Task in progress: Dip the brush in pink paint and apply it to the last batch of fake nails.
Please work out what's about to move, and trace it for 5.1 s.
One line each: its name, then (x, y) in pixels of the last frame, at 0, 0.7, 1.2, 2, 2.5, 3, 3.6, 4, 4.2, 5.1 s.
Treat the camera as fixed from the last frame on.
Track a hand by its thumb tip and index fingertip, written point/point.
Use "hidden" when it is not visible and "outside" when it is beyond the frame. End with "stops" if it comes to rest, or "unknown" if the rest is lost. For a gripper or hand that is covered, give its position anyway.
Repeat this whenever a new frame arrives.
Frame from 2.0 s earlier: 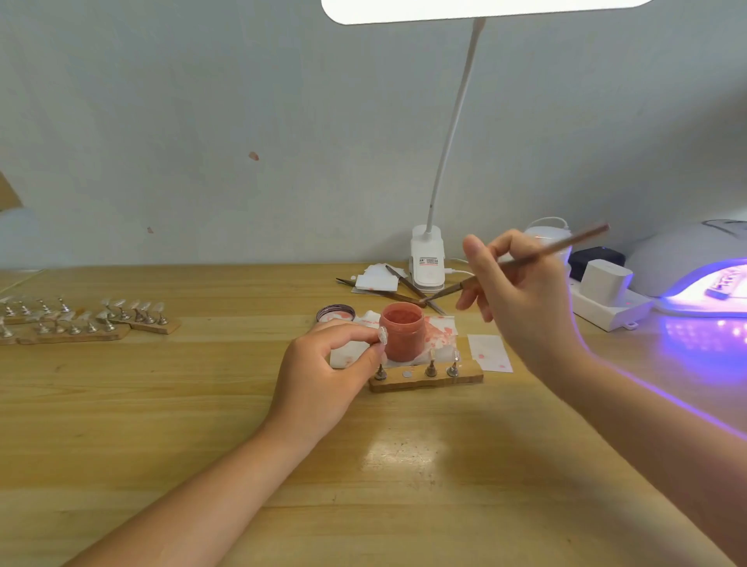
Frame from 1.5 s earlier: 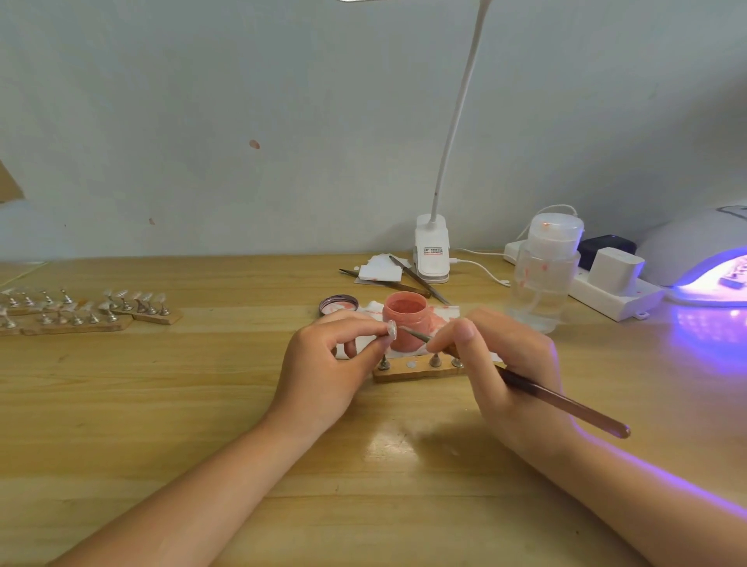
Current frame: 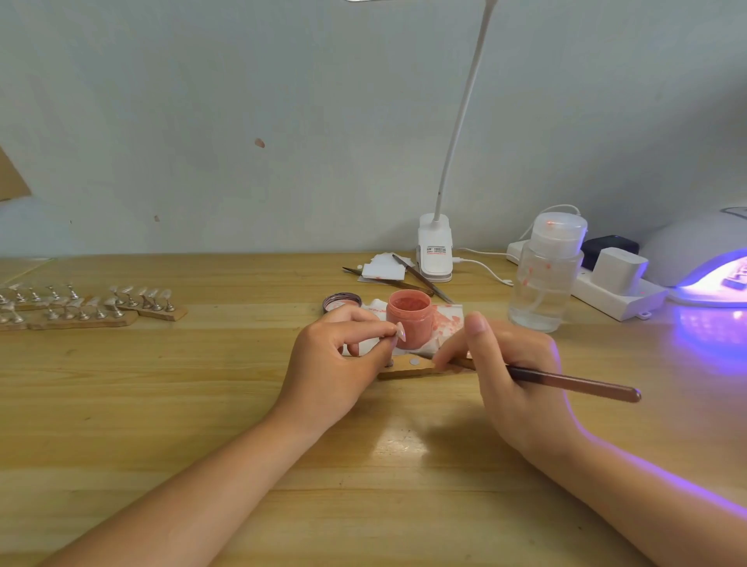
brown-handled nail brush: (528, 375) (508, 374) (505, 372) (528, 376) (507, 383) (507, 383) (529, 371) (507, 372) (508, 375) (524, 368)
right hand: (471, 313)/(435, 356) (459, 314)/(423, 350) (458, 311)/(423, 347) (470, 314)/(435, 357) (450, 322)/(425, 360) (451, 322)/(430, 360) (463, 311)/(436, 361) (454, 311)/(429, 354) (464, 313)/(429, 351) (467, 314)/(432, 364)

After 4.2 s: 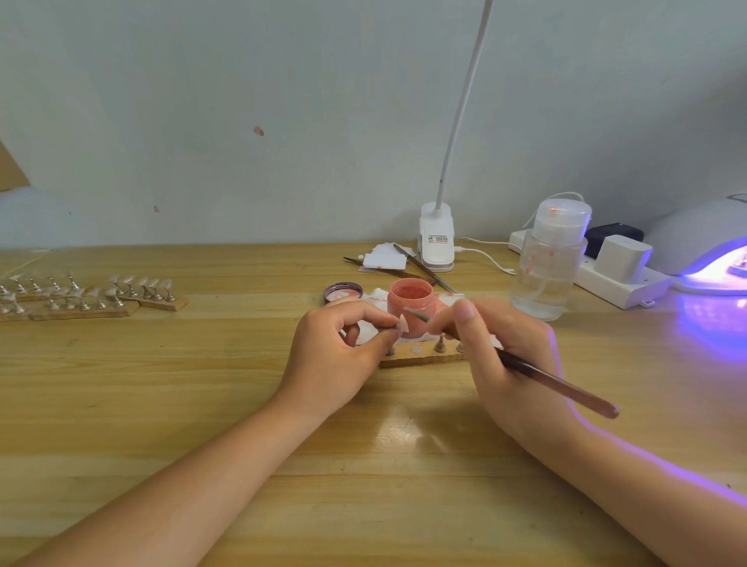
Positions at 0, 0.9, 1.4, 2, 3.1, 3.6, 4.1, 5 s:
brown-handled nail brush: (511, 361) (528, 354) (533, 348) (510, 357) (518, 363) (524, 360) (517, 348) (513, 357)
right hand: (467, 299)/(432, 338) (470, 300)/(435, 350) (492, 286)/(449, 324) (457, 295)/(424, 327) (457, 303)/(427, 338) (471, 301)/(435, 347) (466, 292)/(429, 335) (463, 295)/(429, 331)

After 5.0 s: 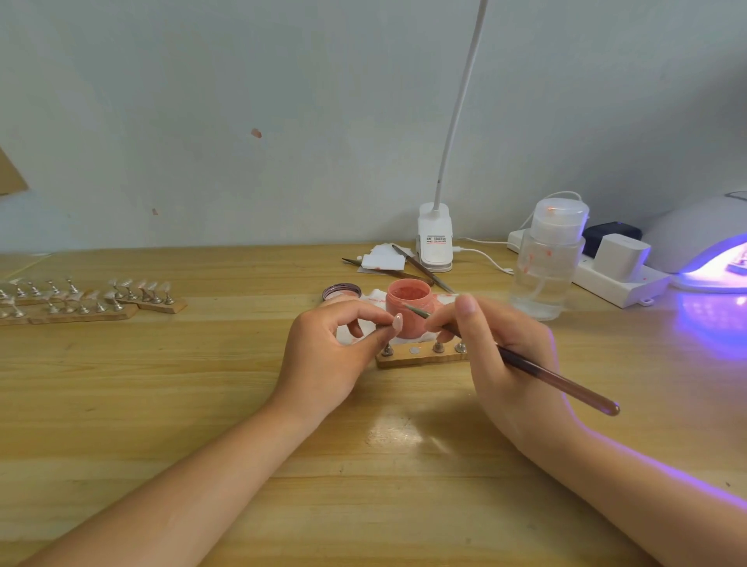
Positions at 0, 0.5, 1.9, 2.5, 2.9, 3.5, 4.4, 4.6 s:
brown-handled nail brush: (510, 357) (516, 363) (470, 345) (458, 342) (476, 338) (475, 352) (485, 349) (537, 289)
fake nail on metal peg: (396, 323) (397, 324) (410, 328) (416, 340) stops
fake nail on metal peg: (438, 345) (438, 345) (438, 345) (438, 345) (439, 343) (440, 340) (409, 327) (397, 313)
left hand: (402, 324)/(402, 322) (397, 327)/(401, 323) (419, 337)/(427, 322) (412, 357)/(401, 317) (408, 359)/(397, 324) (407, 357)/(395, 327) (420, 332)/(415, 326) (397, 323)/(402, 310)
right hand: (460, 295)/(426, 331) (457, 302)/(426, 345) (398, 341)/(422, 321) (406, 339)/(419, 321) (419, 336)/(436, 319) (429, 346)/(435, 331) (428, 308)/(422, 301) (497, 246)/(452, 254)

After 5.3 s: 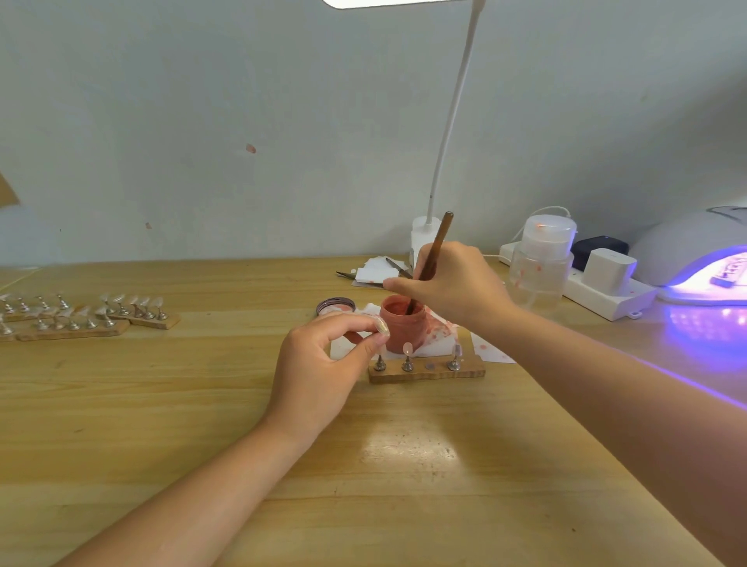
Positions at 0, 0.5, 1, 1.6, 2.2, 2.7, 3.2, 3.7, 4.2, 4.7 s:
brown-handled nail brush: (428, 265) (481, 249) (509, 337) (499, 374) (516, 379) (514, 381) (500, 379) (502, 374) (505, 373) (500, 380)
right hand: (378, 273)/(417, 285) (437, 239)/(459, 263) (441, 289)/(425, 305) (449, 315)/(415, 350) (458, 313)/(422, 356) (458, 314)/(421, 356) (440, 316)/(412, 351) (452, 314)/(415, 352) (448, 314)/(418, 358) (456, 320)/(416, 347)

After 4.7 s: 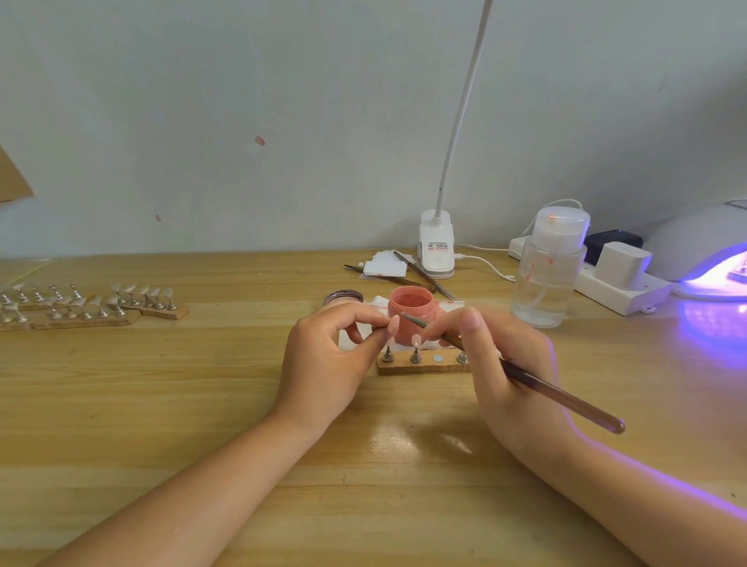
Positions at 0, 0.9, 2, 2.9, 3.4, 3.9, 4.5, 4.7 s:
brown-handled nail brush: (511, 371) (493, 377) (521, 367) (508, 369) (506, 367) (531, 365) (521, 371) (503, 368)
left hand: (393, 327)/(398, 325) (393, 331)/(396, 328) (398, 331)/(398, 328) (396, 334)/(396, 333) (393, 333)/(399, 333) (397, 328)/(401, 323) (394, 328)/(399, 304) (393, 326)/(406, 316)
right hand: (467, 309)/(426, 337) (443, 319)/(414, 342) (464, 305)/(428, 352) (462, 308)/(426, 347) (461, 308)/(425, 347) (481, 304)/(436, 355) (466, 311)/(426, 352) (458, 312)/(420, 346)

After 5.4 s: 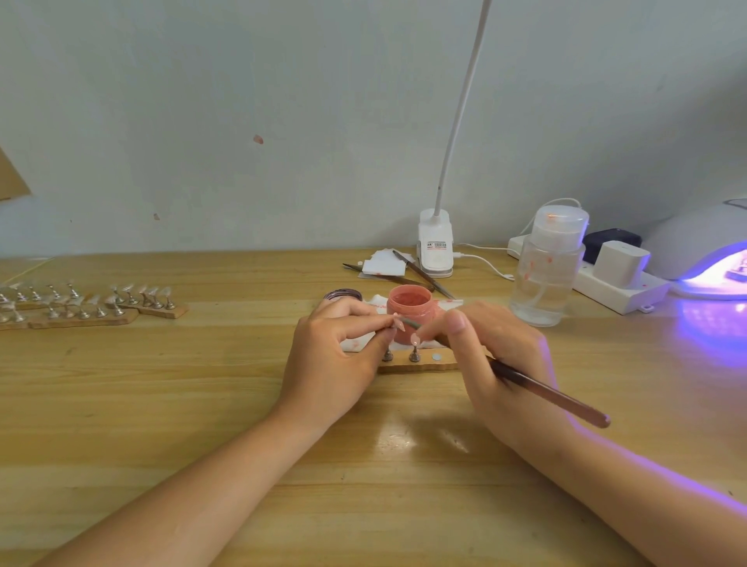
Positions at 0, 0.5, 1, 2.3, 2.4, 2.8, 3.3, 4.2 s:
brown-handled nail brush: (501, 368) (517, 367) (528, 356) (474, 357) (474, 357) (502, 345) (488, 341) (524, 341)
fake nail on metal peg: (397, 324) (398, 326) (395, 324) (412, 335) (412, 335) (443, 332) (438, 346) (437, 347)
left hand: (393, 327)/(399, 315) (394, 328)/(401, 317) (399, 327)/(406, 311) (420, 344)/(431, 332) (424, 347)/(431, 332) (430, 359)/(412, 311) (413, 365)/(402, 329) (407, 366)/(398, 332)
right hand: (455, 310)/(422, 340) (468, 304)/(430, 345) (472, 293)/(432, 342) (398, 349)/(424, 332) (400, 346)/(428, 331) (434, 337)/(453, 320) (431, 347)/(446, 330) (457, 338)/(471, 322)

